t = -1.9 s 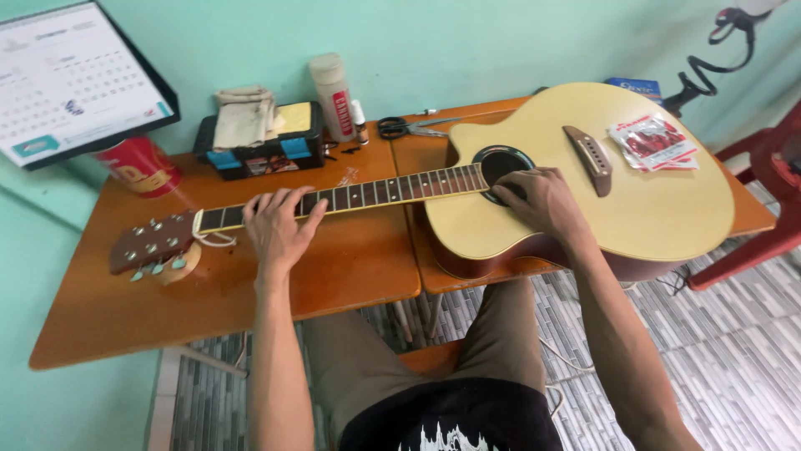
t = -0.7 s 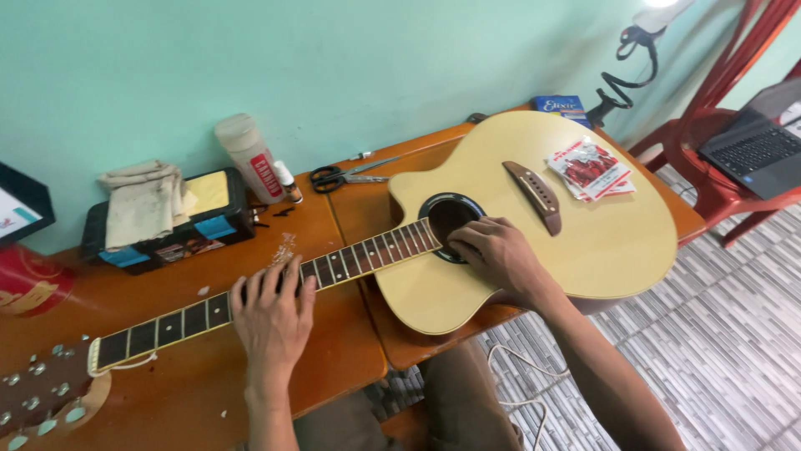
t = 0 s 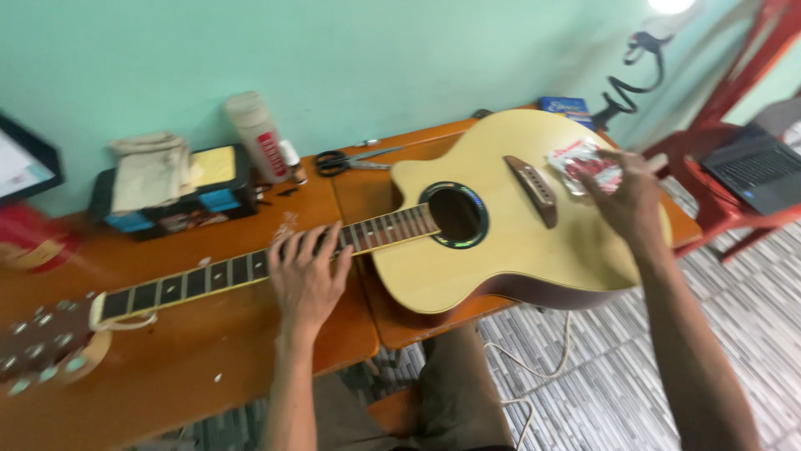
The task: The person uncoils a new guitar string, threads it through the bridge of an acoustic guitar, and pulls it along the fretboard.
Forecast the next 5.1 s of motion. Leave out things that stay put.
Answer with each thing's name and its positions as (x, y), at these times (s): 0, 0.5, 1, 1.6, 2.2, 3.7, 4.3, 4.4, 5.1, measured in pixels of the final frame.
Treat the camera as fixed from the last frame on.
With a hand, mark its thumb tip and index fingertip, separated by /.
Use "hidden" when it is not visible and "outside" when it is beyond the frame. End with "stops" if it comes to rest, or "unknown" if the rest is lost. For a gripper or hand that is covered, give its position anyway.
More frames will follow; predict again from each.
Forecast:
stack of red and white string packets: (586, 168) (576, 163) (587, 165) (628, 150) (595, 166) (603, 163) (611, 161) (610, 160) (608, 153)
left hand: (350, 246)/(338, 223) (392, 233)/(387, 205) (532, 185)/(537, 162) (555, 178)/(538, 156) (558, 188)/(538, 175) (578, 192)/(557, 170) (569, 202)/(557, 174) (572, 204)/(558, 172) (543, 189)/(530, 153)
right hand: (580, 173)/(600, 151) (558, 185)/(600, 133) (568, 179)/(611, 133) (607, 158)/(632, 147) (589, 171)/(599, 163) (583, 179)/(594, 176) (577, 177)/(587, 178) (577, 179)/(590, 176) (598, 162)/(608, 164)

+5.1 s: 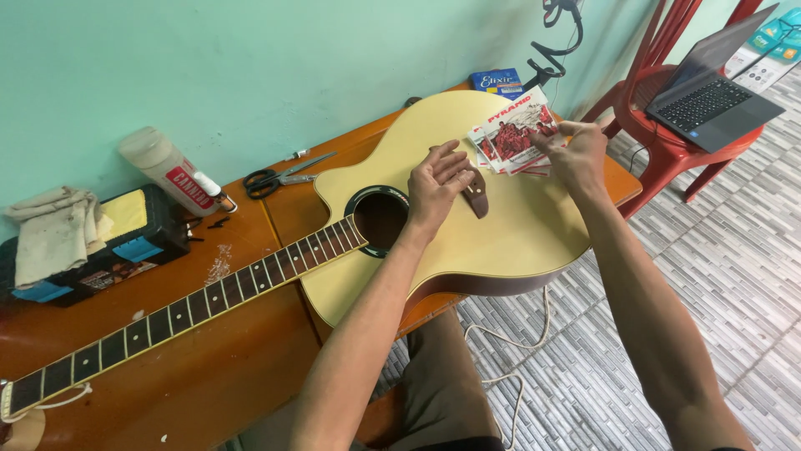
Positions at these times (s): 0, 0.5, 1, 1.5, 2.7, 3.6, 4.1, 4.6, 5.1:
single red and white string packet: hidden (499, 157) (495, 181) (497, 178) (483, 178) (464, 150) (493, 163) (510, 176) (497, 162)
thin metal guitar string: hidden hidden hidden hidden hidden (518, 162) (512, 175) (528, 179) (520, 197)
left hand: (474, 175)/(456, 140) (483, 176)/(477, 167) (467, 191)/(463, 176) (463, 182)/(456, 173) (457, 188)/(448, 166) (437, 173)/(417, 141) (461, 181)/(456, 159) (489, 203)/(492, 168) (465, 173)/(466, 169)
right hand: (529, 136)/(540, 135) (503, 167)/(515, 153) (513, 154)/(507, 154) (520, 154)/(534, 138) (528, 185)/(507, 170) (544, 175)/(540, 180) (524, 180)/(520, 186) (542, 161)/(538, 164) (544, 184)/(541, 191)

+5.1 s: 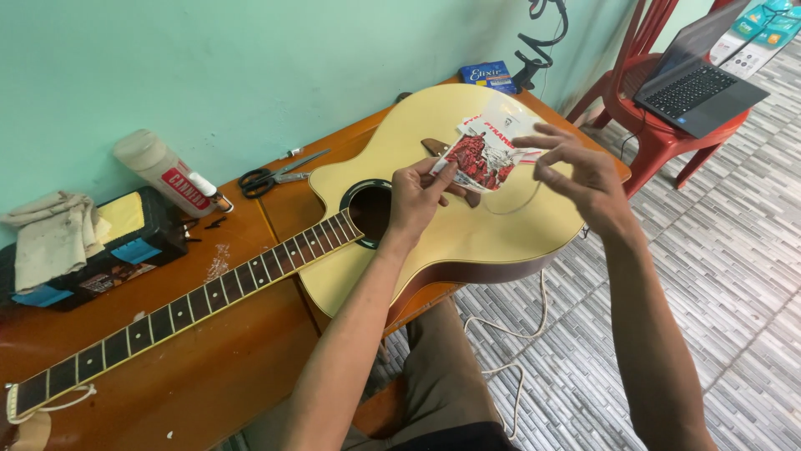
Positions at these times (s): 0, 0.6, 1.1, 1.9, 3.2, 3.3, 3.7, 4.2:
single red and white string packet: (488, 153) (480, 171) (467, 180) (456, 129) (429, 117) stops
thin metal guitar string: (512, 185) (510, 176) (469, 178) (428, 165) (414, 190) (413, 194) (396, 206) (389, 210)
left hand: (458, 165)/(459, 161) (464, 176)/(456, 150) (464, 173)/(456, 150) (410, 161)/(418, 167) (394, 186)/(399, 187) (393, 189)/(398, 188) (376, 195)/(386, 194) (367, 194)/(390, 194)
right hand: (535, 172)/(532, 179) (529, 164)/(528, 175) (489, 173)/(493, 178) (467, 123)/(464, 104) (421, 174)/(417, 155) (421, 171)/(416, 164) (418, 188)/(410, 179) (411, 196)/(401, 189)

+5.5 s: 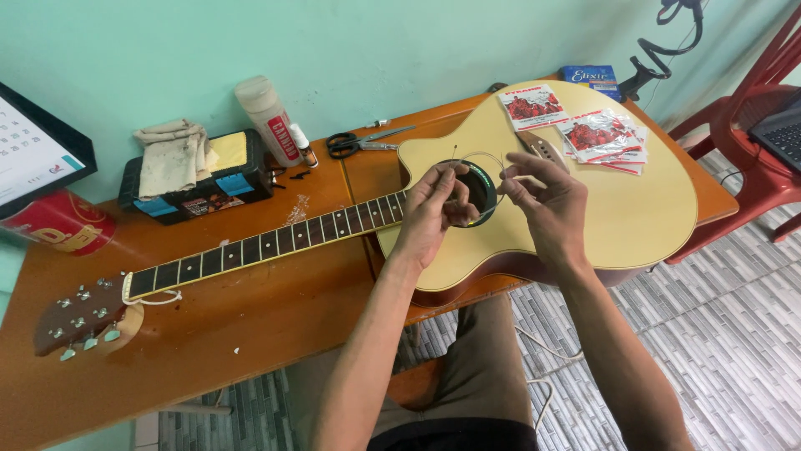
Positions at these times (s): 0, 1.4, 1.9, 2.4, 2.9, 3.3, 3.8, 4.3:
left hand: (451, 171)/(466, 169) (450, 181)/(457, 173) (461, 193)/(460, 167) (464, 201)/(462, 184) (469, 205)/(466, 189) (473, 210)/(470, 191) (465, 203)/(464, 187) (457, 195)/(452, 181)
right hand: (501, 182)/(511, 153) (492, 199)/(476, 162) (505, 194)/(526, 142) (517, 188)/(513, 157) (516, 183)/(506, 169) (496, 200)/(490, 191) (497, 197)/(493, 174) (501, 189)/(506, 152)

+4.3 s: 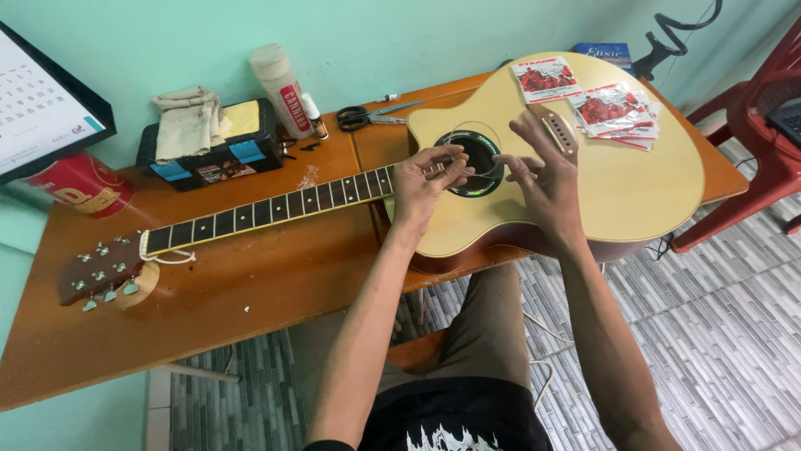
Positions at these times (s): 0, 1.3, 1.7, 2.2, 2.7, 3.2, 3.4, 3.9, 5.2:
thin metal guitar string: (473, 152) (485, 170) (491, 195) (486, 203) (480, 197) (474, 210) (475, 209) (473, 203) (472, 170)
left hand: (466, 161)/(462, 147) (462, 157)/(457, 144) (465, 163)/(470, 147) (472, 170)/(481, 161) (414, 146)/(446, 121) (447, 166)/(464, 142) (455, 171)/(476, 149) (458, 176)/(477, 146) (478, 165)/(488, 174)
right hand: (510, 154)/(517, 117) (518, 154)/(511, 143) (529, 147)/(514, 141) (499, 171)/(501, 157) (536, 148)/(541, 139) (510, 161)/(515, 139) (499, 170)/(508, 136) (502, 174)/(503, 147) (494, 168)/(487, 162)

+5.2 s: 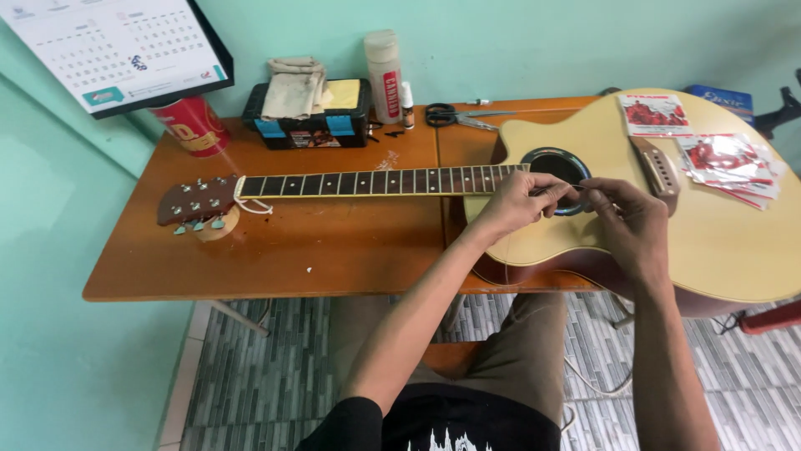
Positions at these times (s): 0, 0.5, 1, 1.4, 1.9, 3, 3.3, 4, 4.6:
thin metal guitar string: (563, 190) (538, 184) (502, 181) (548, 165) (491, 172) (471, 189) (367, 166) (330, 179) (323, 177)
left hand: (572, 186)/(578, 198) (542, 176)/(544, 175) (360, 191)/(371, 178) (388, 191)/(379, 127) (617, 188)/(604, 183) (491, 176)/(492, 171) (387, 160)/(391, 162) (357, 151)/(361, 155) (354, 150)/(358, 153)
right hand: (589, 193)/(582, 186) (552, 180)/(555, 181) (626, 186)/(624, 185) (607, 189)/(612, 186) (626, 194)/(631, 191) (529, 177)/(527, 176) (453, 144)/(450, 136) (403, 145)/(404, 138) (390, 144)/(393, 139)

